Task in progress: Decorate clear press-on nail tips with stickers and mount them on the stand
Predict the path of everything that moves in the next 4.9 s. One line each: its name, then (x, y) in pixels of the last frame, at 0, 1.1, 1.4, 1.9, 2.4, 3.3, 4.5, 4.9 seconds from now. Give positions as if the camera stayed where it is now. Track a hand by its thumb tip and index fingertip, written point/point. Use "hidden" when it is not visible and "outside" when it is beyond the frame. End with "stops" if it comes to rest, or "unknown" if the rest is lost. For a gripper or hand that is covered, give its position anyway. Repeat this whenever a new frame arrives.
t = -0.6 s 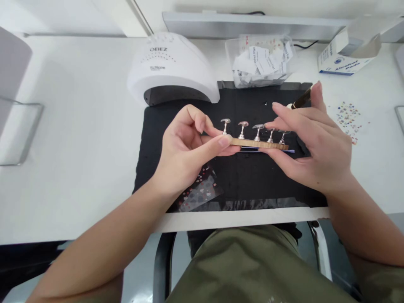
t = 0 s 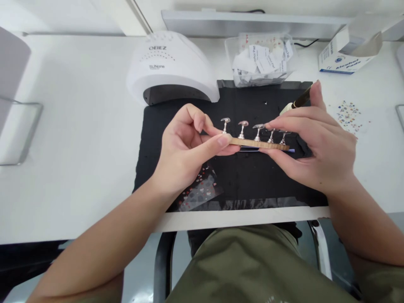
wooden nail stand with press-on tips: (256, 143) (261, 136) (261, 136) (261, 137) (260, 137) (252, 138) (241, 134) (241, 133)
left hand: (239, 138)/(199, 135) (238, 147)/(203, 140) (240, 146)/(202, 141) (241, 150)/(202, 144) (240, 145)/(209, 135) (238, 146)/(223, 121) (222, 138)/(224, 119) (224, 138)/(225, 120)
right hand: (266, 141)/(267, 133) (280, 129)/(271, 112) (276, 130)/(272, 123) (281, 126)/(281, 113) (281, 129)/(277, 110) (266, 132)/(254, 116) (253, 130)/(244, 126) (253, 130)/(246, 128)

